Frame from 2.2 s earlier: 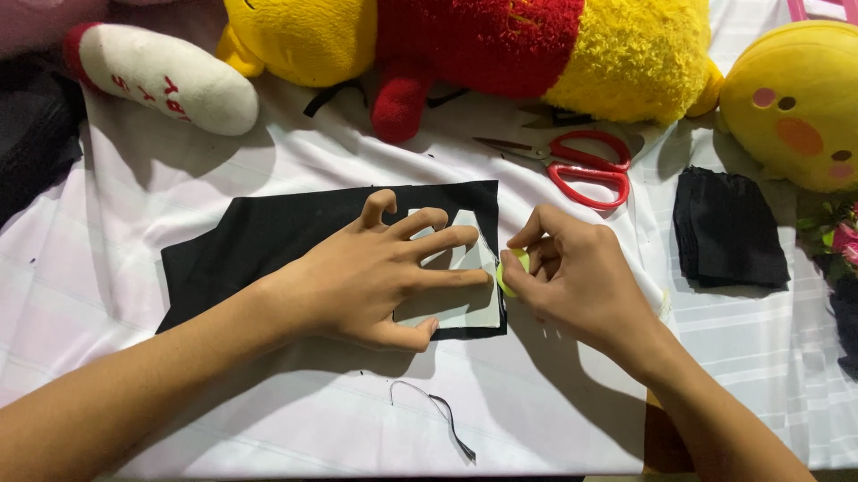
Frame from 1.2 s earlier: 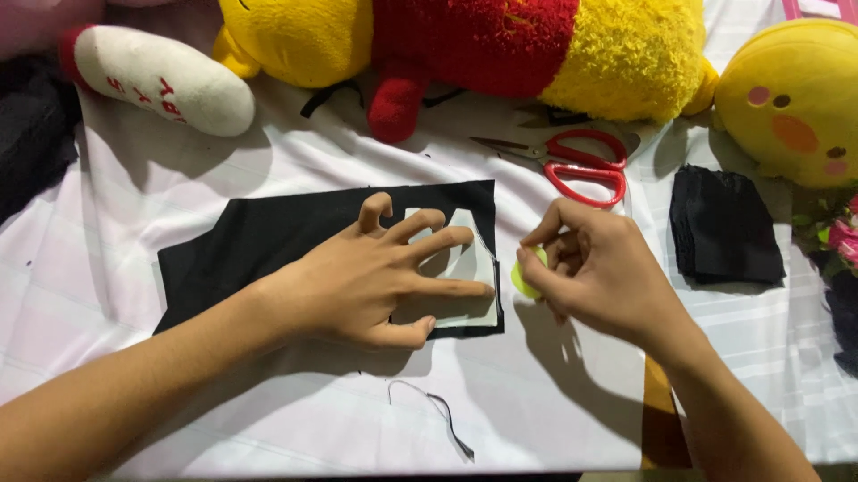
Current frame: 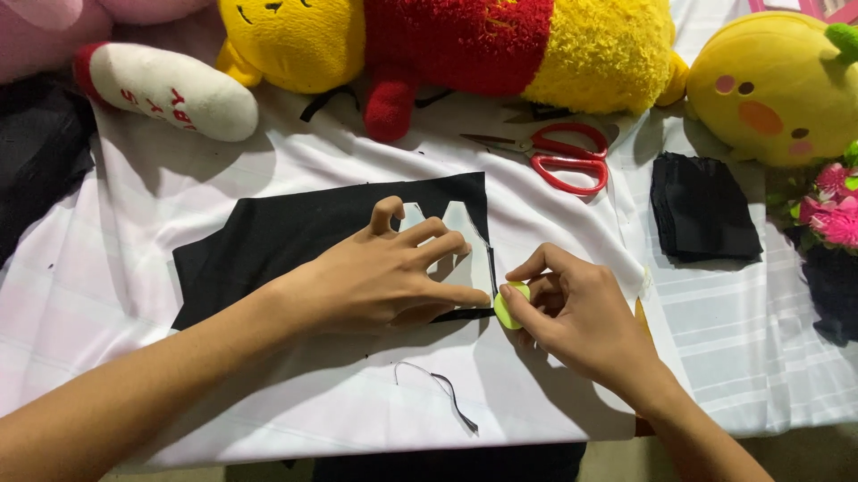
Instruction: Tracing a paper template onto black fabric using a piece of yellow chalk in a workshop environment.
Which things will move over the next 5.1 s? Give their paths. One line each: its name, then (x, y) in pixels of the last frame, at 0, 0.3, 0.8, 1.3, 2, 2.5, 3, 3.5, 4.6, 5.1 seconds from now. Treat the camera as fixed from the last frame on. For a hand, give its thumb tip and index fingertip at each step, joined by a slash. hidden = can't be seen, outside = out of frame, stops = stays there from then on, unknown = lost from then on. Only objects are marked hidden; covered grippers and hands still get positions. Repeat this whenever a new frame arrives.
yellow tailor's chalk: (511, 305) (511, 304) (504, 261) (508, 325) (504, 317) (449, 321) (392, 342) (395, 331) (487, 319) (515, 287)
left hand: (443, 300)/(486, 299) (449, 307)/(484, 301) (448, 307)/(483, 295) (451, 312)/(481, 302) (442, 297)/(464, 286) (437, 305)/(446, 300) (435, 306)/(445, 303) (434, 304)/(439, 301) (439, 307)/(452, 301) (438, 304)/(456, 299)
right hand: (506, 300)/(511, 294) (506, 298)/(513, 291) (500, 256)/(506, 244) (499, 322)/(511, 315) (502, 333)/(493, 310) (473, 337)/(454, 315) (412, 362)/(400, 342) (416, 350)/(408, 336) (513, 333)/(499, 320) (534, 305)/(525, 290)

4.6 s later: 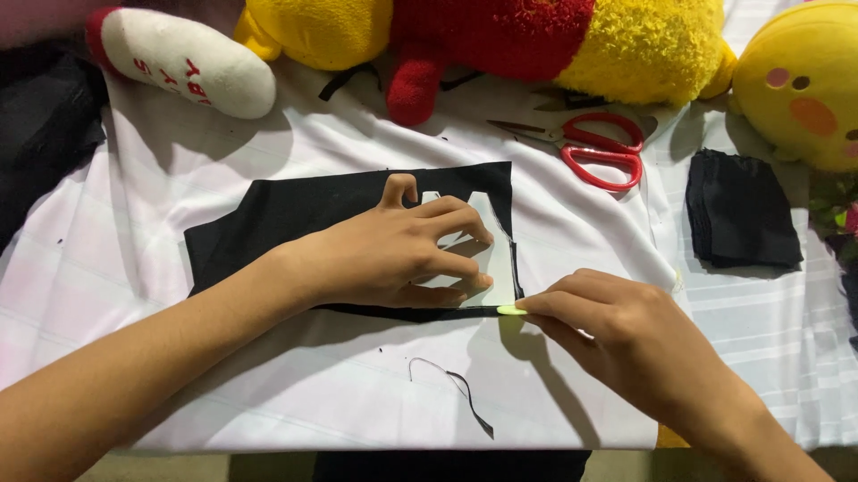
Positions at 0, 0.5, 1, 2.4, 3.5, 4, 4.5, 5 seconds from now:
yellow tailor's chalk: (512, 311) (545, 279) (505, 180) (485, 167) (504, 155) stops
left hand: (462, 296)/(476, 290) (461, 292)/(480, 289) (461, 285)/(482, 282) (459, 291)/(474, 280) (501, 274)/(482, 207) (500, 275)/(478, 208) stops
right hand: (540, 326)/(526, 312) (564, 298)/(556, 282) (517, 191)/(513, 177) (496, 180)/(505, 159) (508, 166)/(515, 152) (512, 164)/(522, 146) stops

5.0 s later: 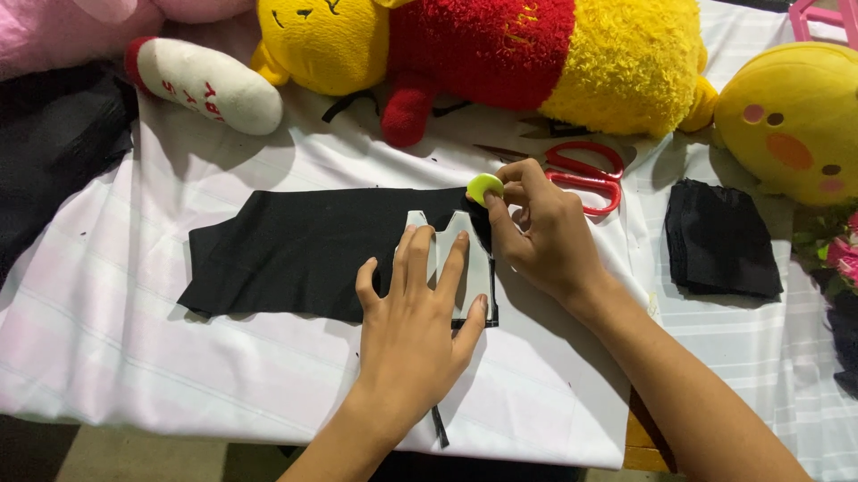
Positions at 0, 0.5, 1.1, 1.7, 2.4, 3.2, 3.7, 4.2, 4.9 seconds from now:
yellow tailor's chalk: (484, 190) (485, 189) (465, 202) (453, 220) (440, 230) (446, 224) (436, 222) (433, 213) (425, 196)
left hand: (479, 304)/(456, 236) (480, 303)/(458, 238) (480, 302)/(457, 242) (485, 301)/(457, 255) (484, 304)/(459, 266) (485, 303)/(462, 266) (485, 307)/(458, 265) (483, 301)/(456, 267) (487, 304)/(446, 293)
right hand: (492, 203)/(499, 185) (492, 202)/(500, 183) (476, 212)/(469, 204) (470, 221)/(457, 209) (457, 239)/(444, 225) (471, 233)/(452, 219) (441, 232)/(440, 217) (432, 212)/(441, 215) (430, 198)/(431, 194)

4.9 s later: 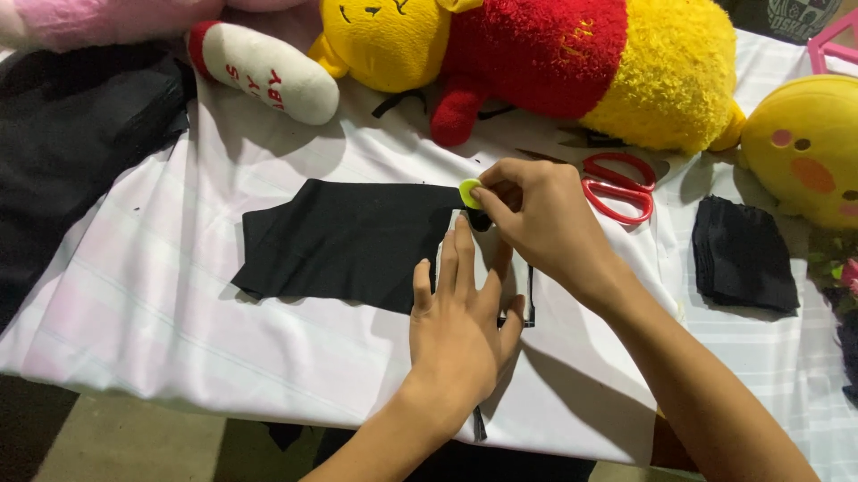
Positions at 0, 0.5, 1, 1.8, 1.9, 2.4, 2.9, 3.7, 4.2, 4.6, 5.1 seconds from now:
yellow tailor's chalk: (473, 193) (452, 200) (454, 207) (433, 234) (428, 239) (437, 213) (490, 212) (503, 211) (502, 213) (502, 215) (483, 233)
left hand: (518, 302)/(475, 289) (517, 302)/(489, 245) (514, 300)/(493, 241) (516, 303)/(495, 238) (517, 301)/(494, 238) (516, 300)/(495, 240) (521, 301)/(490, 262) (519, 286)/(497, 228) (470, 290)/(473, 232) (443, 292)/(463, 249) (442, 301)/(463, 249)
right hand: (479, 195)/(477, 192) (464, 205)/(454, 196) (468, 214)/(460, 202) (448, 237)/(440, 234) (441, 238)/(434, 236) (449, 219)/(441, 208) (497, 224)/(496, 207) (509, 224)/(511, 203) (507, 222)/(502, 207) (504, 228)/(500, 207) (503, 242)/(487, 226)

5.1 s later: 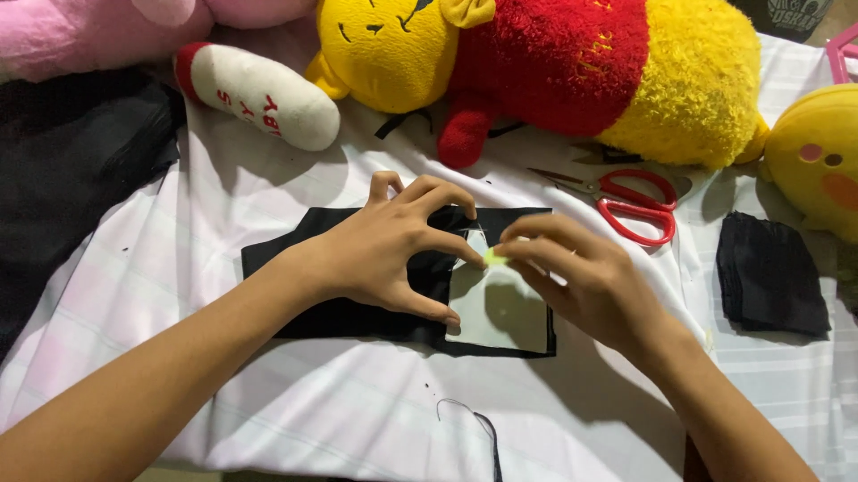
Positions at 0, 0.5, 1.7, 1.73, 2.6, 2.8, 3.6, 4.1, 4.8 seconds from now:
yellow tailor's chalk: (496, 257) (459, 280) (455, 294) (456, 295) (451, 314) (449, 339) (508, 295) (487, 286) (458, 286)
left hand: (454, 330)/(474, 272) (454, 329)/(479, 264) (431, 263)/(465, 267) (439, 261)/(466, 266) (454, 275)/(477, 264) (454, 274)/(480, 265) (463, 311)/(476, 265) (466, 318)/(483, 266) (456, 311)/(479, 260)
right hand: (517, 266)/(501, 251) (499, 306)/(464, 285) (498, 309)/(461, 287) (500, 309)/(461, 287) (493, 326)/(455, 308) (485, 353)/(453, 332) (520, 307)/(515, 287) (506, 298)/(494, 283) (500, 306)/(463, 282)

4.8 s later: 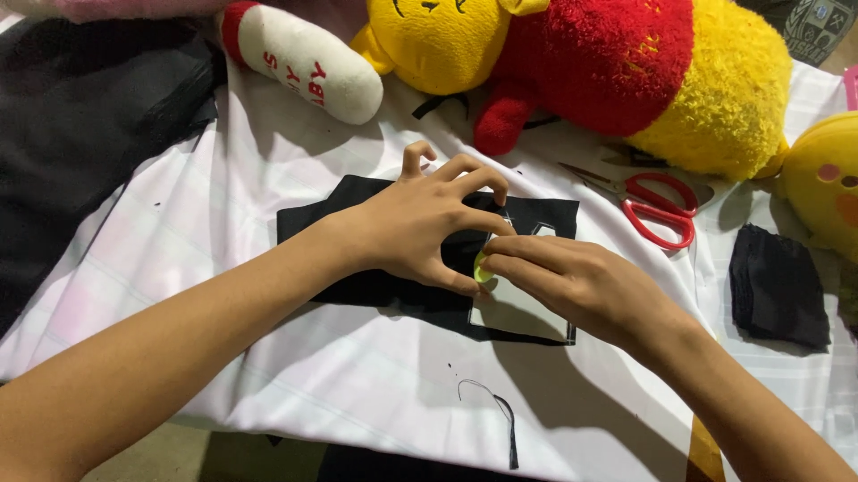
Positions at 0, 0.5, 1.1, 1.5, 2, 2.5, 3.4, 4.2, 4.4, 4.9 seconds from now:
yellow tailor's chalk: (483, 266) (479, 267) (505, 249) (507, 238) (530, 237) (488, 255) (490, 252) (584, 220) (595, 236) (582, 245)
white paper template: (524, 288) (524, 288) (524, 288) (524, 288) (553, 294) (548, 299) (548, 299) (548, 299) (548, 299) (527, 289)
left hand: (476, 292)/(502, 243) (476, 298)/(497, 242) (483, 305)/(504, 242) (485, 302)/(509, 232) (472, 301)/(503, 219) (461, 305)/(507, 220) (462, 306)/(506, 220) (484, 284)/(503, 213) (480, 255)/(498, 213) (449, 203)/(486, 187)
right hand: (522, 289)/(489, 262) (535, 271)/(489, 256) (529, 258)/(518, 242) (525, 249)/(517, 233) (544, 251)/(537, 232) (508, 265)/(493, 249) (510, 262)/(498, 246) (592, 222)/(574, 195) (616, 238)/(590, 241) (520, 277)/(574, 251)

